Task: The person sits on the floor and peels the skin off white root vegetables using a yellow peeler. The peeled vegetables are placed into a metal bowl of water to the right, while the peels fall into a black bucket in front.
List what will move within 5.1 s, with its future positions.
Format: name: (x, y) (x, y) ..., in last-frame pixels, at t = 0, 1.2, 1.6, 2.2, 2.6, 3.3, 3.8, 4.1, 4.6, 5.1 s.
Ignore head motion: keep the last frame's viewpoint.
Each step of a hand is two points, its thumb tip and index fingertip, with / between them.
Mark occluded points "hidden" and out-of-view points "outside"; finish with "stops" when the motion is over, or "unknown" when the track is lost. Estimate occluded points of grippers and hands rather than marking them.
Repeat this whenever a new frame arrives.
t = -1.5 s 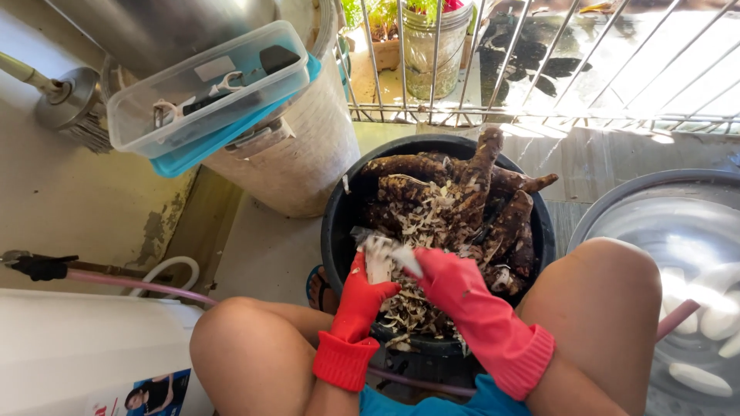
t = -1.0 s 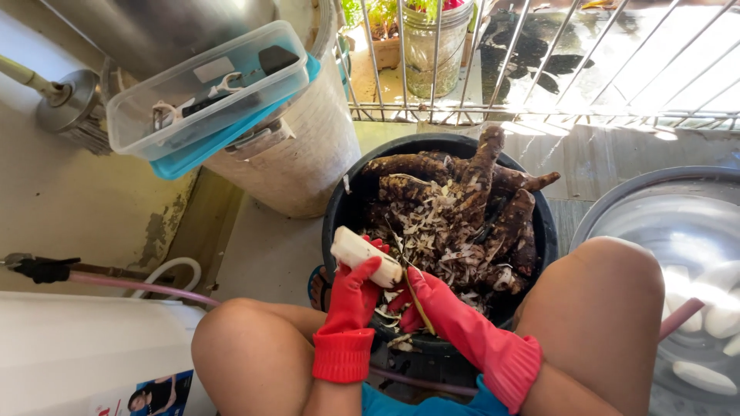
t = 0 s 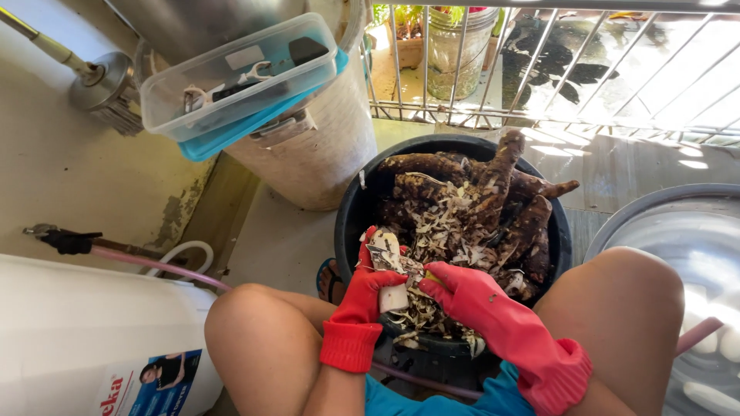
peeled white cassava piece: (388, 272) (377, 266) (373, 265) (378, 264) (394, 274) (398, 285) (381, 269) (381, 267) (381, 258) (394, 295)
yellow-handled peeler: (423, 274) (431, 276) (426, 277) (417, 276) (414, 268) (429, 247) (418, 275) (418, 276) (425, 253) (413, 262)
left hand: (409, 276)/(378, 227) (395, 267)/(362, 225) (389, 268)/(354, 226) (392, 265)/(360, 228) (407, 274)/(381, 237) (417, 294)/(409, 264) (395, 282)/(384, 260) (389, 280)/(380, 254) (407, 277)/(386, 248) (411, 293)/(406, 263)
right hand: (426, 281)/(429, 263) (439, 282)/(444, 280) (433, 286)/(438, 278) (417, 288)/(429, 276) (415, 274)/(414, 286) (431, 260)/(438, 261) (415, 287)/(425, 278) (417, 284)/(431, 285) (427, 262)/(438, 266) (416, 272)/(421, 266)

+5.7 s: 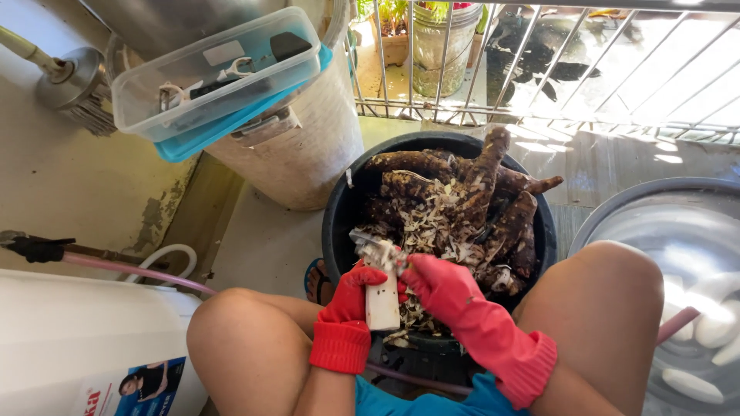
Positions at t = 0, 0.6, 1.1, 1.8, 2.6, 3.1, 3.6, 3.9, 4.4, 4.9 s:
peeled white cassava piece: (382, 291) (381, 282) (365, 268) (379, 277) (386, 281) (393, 289) (393, 285) (390, 272) stops
yellow-handled peeler: (400, 260) (412, 249) (406, 291) (414, 247) (413, 245) (422, 234) (413, 251) (407, 253) (410, 247) (421, 246)
left hand: (389, 282)/(395, 258) (351, 261)/(363, 260) (336, 230)/(379, 236) (358, 236)/(389, 250) (381, 254)/(387, 235) (409, 283)/(397, 237) (419, 292)/(404, 243) (409, 287)/(399, 258) (402, 279)/(388, 250) (402, 279)/(383, 249)
right hand: (403, 267)/(409, 257) (410, 265)/(417, 260) (411, 300)/(414, 289) (411, 265)/(415, 259) (415, 255)/(420, 248) (421, 249)/(428, 248) (417, 262)/(427, 263) (413, 267)/(424, 263) (412, 262)/(424, 265) (415, 255)/(427, 264)

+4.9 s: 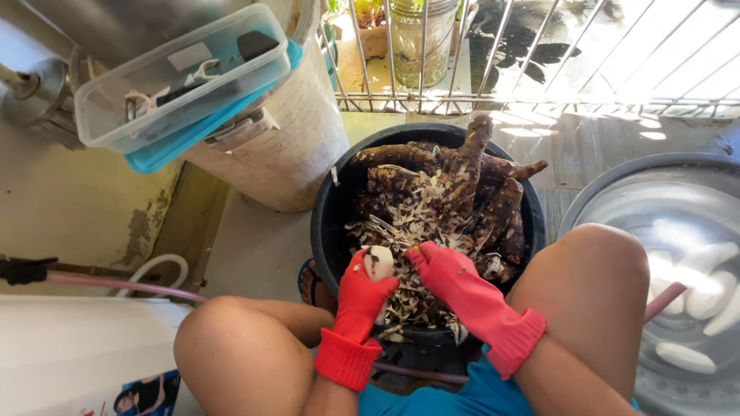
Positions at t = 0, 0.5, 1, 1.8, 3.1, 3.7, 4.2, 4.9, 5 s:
peeled white cassava piece: (378, 266) (383, 287) (376, 283) (380, 282) (381, 264) stops
yellow-handled peeler: (410, 244) (395, 244) (404, 232) (400, 246) (404, 241) (401, 246) (397, 242) (397, 247) (389, 253)
left hand: (394, 278)/(374, 248) (385, 252)/(387, 238) (389, 280)/(380, 235) (407, 288)/(387, 243) (402, 276)/(380, 246) (377, 274)/(368, 250) (390, 281)/(373, 257) (374, 265)/(368, 245) (376, 266)/(369, 250)
right hand: (405, 254)/(417, 261) (395, 256)/(400, 252) (408, 252)/(415, 250) (401, 260)/(411, 269) (404, 254)/(418, 265) (403, 256)/(420, 266) (396, 258)/(410, 265) (399, 258)/(416, 265) (395, 263)/(412, 270)

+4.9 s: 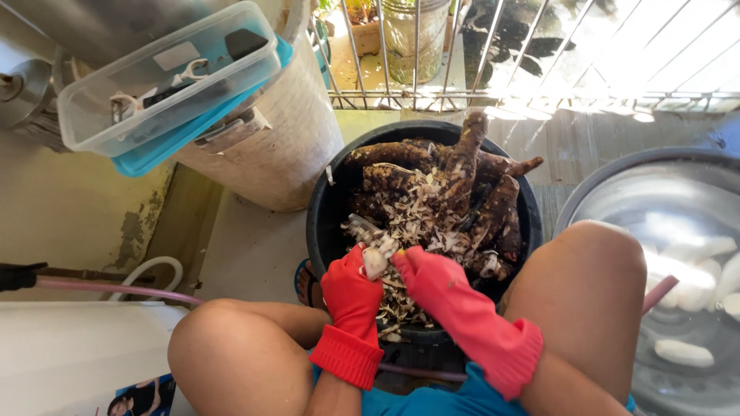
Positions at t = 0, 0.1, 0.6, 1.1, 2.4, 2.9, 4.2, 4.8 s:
yellow-handled peeler: (393, 250) (385, 256) (391, 247) (416, 274) (396, 245) (398, 240) (409, 227) (386, 257)
left hand: (370, 268)/(364, 248) (372, 269)/(365, 253) (391, 272)/(370, 250) (344, 243)/(348, 242) (363, 256)/(393, 257) (396, 264)/(387, 247) (357, 252)/(383, 258) (343, 248)/(374, 257)
right hand: (395, 261)/(412, 268) (391, 267)/(408, 273) (394, 261)/(406, 270) (414, 246)/(405, 260) (399, 251)/(405, 253) (396, 252)/(398, 256) (406, 245)/(412, 250) (391, 262)/(399, 260)

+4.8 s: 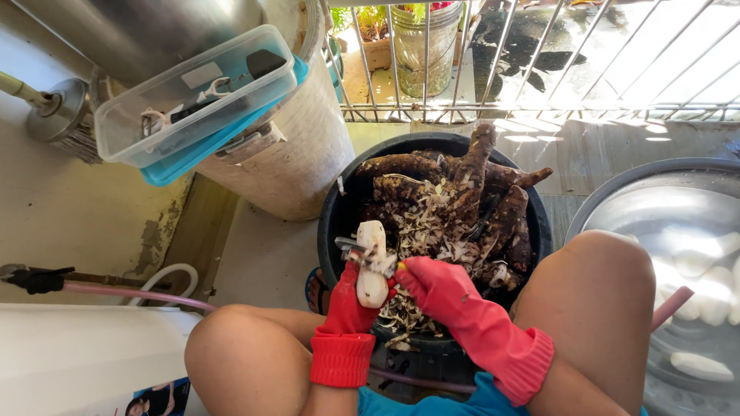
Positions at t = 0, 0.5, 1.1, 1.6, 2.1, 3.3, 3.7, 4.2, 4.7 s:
peeled white cassava piece: (371, 263) (380, 273) (329, 252) (335, 251) (347, 257) (379, 263) (395, 291) (355, 267) (370, 275)
yellow-handled peeler: (392, 263) (399, 250) (400, 286) (400, 271) (390, 274) (394, 261) (406, 242) (403, 288) (412, 250)
left hand: (351, 254)/(380, 264) (358, 251)/(386, 261) (321, 244)/(337, 244) (321, 254)/(345, 242) (336, 242)/(357, 250) (349, 255)/(384, 265) (378, 257)/(408, 268) (337, 246)/(342, 231) (348, 250)/(369, 244)
right hand: (398, 268)/(405, 266) (402, 260)/(406, 263) (409, 296)/(429, 302) (407, 282)/(417, 287) (391, 288)/(402, 283) (400, 268)/(405, 263) (409, 253)/(418, 261) (408, 297)/(414, 311) (411, 262)/(425, 278)

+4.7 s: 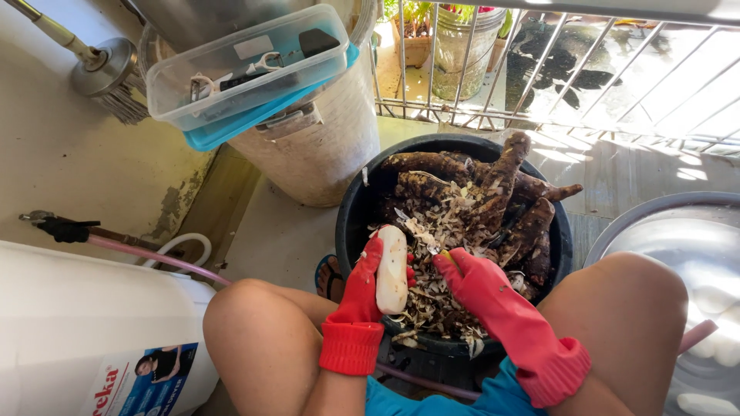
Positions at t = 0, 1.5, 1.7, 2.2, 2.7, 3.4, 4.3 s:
yellow-handled peeler: (438, 250) (425, 261) (410, 287) (424, 259) (438, 240) (445, 233) (439, 247)
left hand: (373, 241)/(393, 238) (375, 237)/(383, 239) (373, 239)/(396, 243) (372, 250)/(375, 234) (409, 261)/(402, 243) (396, 257)/(400, 241) (413, 290)/(405, 249)
right hand: (437, 261)/(448, 279) (433, 273)/(430, 294) (419, 296)/(438, 305) (428, 272)/(438, 270) (434, 256)/(445, 259) (452, 242)/(448, 265) (437, 257)/(444, 264)

